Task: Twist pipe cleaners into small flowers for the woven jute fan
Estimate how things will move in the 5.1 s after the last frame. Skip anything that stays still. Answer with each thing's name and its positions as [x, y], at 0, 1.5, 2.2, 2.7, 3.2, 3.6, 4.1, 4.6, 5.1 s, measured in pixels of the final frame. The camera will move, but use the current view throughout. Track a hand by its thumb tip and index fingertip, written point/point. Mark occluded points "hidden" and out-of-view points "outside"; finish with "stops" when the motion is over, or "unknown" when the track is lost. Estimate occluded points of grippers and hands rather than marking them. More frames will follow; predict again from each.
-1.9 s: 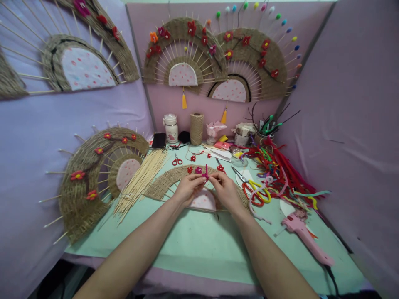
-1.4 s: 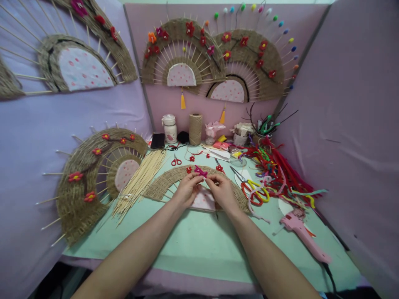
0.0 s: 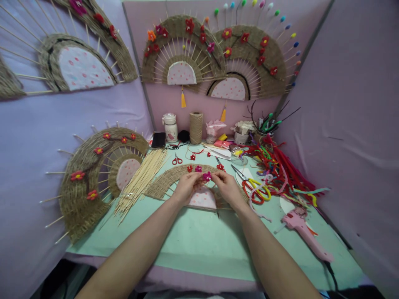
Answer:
left hand: [205, 174]/[206, 175] [211, 180]/[207, 175] stops

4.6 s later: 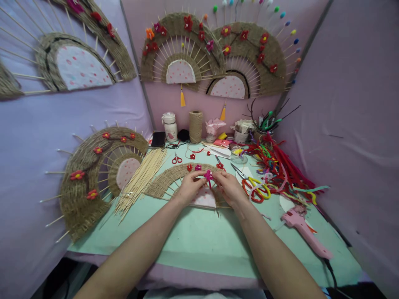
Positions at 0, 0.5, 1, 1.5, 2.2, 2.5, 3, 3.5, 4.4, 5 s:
magenta pipe cleaner flower: [208, 175] [208, 177] [204, 172] stops
left hand: [207, 179]/[208, 172] [207, 178]/[210, 178] [203, 176]/[204, 179] [203, 177]/[205, 178] [201, 173]/[204, 173] [203, 174]/[207, 173] [205, 175]/[208, 175] [201, 173]/[204, 172] [205, 174]/[207, 174] [205, 176]/[207, 174]

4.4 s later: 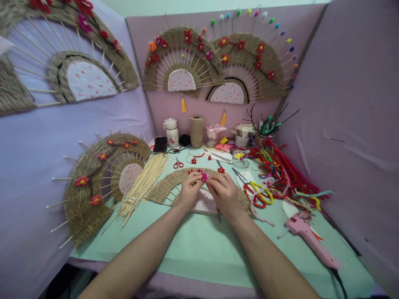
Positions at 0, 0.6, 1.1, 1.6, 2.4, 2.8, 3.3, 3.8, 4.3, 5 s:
magenta pipe cleaner flower: [204, 177] [204, 178] [203, 182] [200, 184] [204, 190] [205, 196] [199, 181] [197, 176] [204, 179] [198, 176]
left hand: [205, 179]/[208, 179] [206, 181]/[208, 179] [206, 184]/[206, 184] [203, 187]/[204, 186] [205, 191]/[207, 193] [205, 196]/[207, 199] [201, 182]/[203, 185] [197, 176]/[199, 175] [204, 180]/[204, 180] [199, 176]/[200, 174]
right hand: [209, 183]/[204, 182] [209, 184]/[205, 181] [209, 185]/[204, 186] [210, 185]/[204, 181] [212, 182]/[208, 181] [208, 191]/[208, 195] [215, 179]/[211, 179] [210, 181]/[208, 182] [206, 185]/[205, 182] [208, 182]/[208, 178]

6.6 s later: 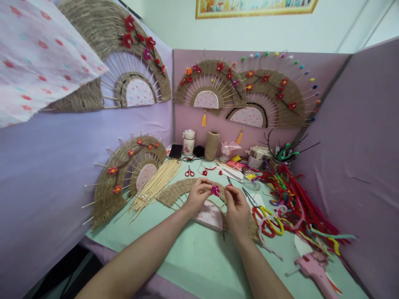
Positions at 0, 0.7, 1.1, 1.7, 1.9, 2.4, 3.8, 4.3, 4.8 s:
magenta pipe cleaner flower: [215, 190] [212, 186] [215, 189] [215, 189] [215, 190] [215, 191] [216, 198] [218, 191] [218, 190]
left hand: [214, 191]/[216, 190] [212, 189]/[212, 186] [217, 192]/[217, 191] [214, 193]/[214, 194] [215, 194]/[215, 196] [216, 192]/[217, 193] [219, 199]/[217, 200] [217, 191]/[217, 191] [218, 192]/[218, 192]
right hand: [227, 193]/[225, 189] [218, 193]/[216, 190] [220, 194]/[218, 195] [217, 196]/[215, 193] [219, 195]/[217, 193] [230, 189]/[225, 187] [223, 197]/[221, 200] [218, 196]/[218, 195] [220, 195]/[218, 194]

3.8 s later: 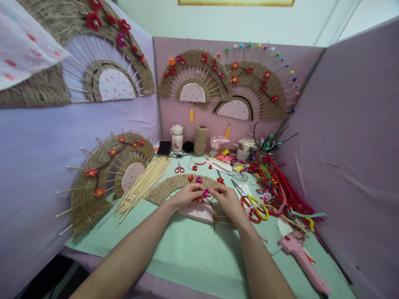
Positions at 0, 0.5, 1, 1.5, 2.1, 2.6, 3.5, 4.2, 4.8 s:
magenta pipe cleaner flower: [206, 193] [207, 185] [207, 185] [204, 184] [204, 187] [202, 188] [202, 192] [205, 193] [206, 200]
left hand: [208, 193]/[207, 194] [206, 186]/[206, 186] [207, 187]/[207, 186] [204, 185]/[204, 184] [205, 188]/[205, 186] [203, 187]/[203, 186] [202, 194]/[204, 193] [205, 192]/[204, 192] [208, 199]/[206, 202]
right hand: [212, 191]/[210, 194] [207, 191]/[207, 189] [209, 189]/[207, 188] [209, 189]/[208, 185] [209, 190]/[206, 190] [212, 188]/[210, 186] [209, 193]/[204, 193] [216, 186]/[212, 186] [208, 197]/[210, 200]

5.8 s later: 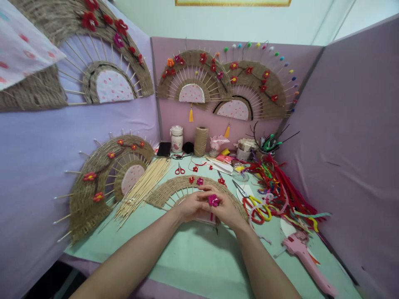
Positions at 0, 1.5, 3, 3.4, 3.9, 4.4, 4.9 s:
magenta pipe cleaner flower: [214, 200] [209, 203] [206, 199] [208, 201] [206, 191] [209, 194] [207, 186]
left hand: [215, 208]/[218, 199] [212, 207]/[211, 206] [208, 198]/[211, 199] [210, 199]/[213, 200] [207, 188]/[207, 192] [211, 193]/[212, 193] [207, 187]/[208, 186]
right hand: [202, 204]/[199, 198] [207, 208]/[201, 197] [213, 193]/[208, 194] [211, 195]/[210, 199] [213, 192]/[209, 184] [209, 196]/[206, 191] [213, 192]/[211, 189]

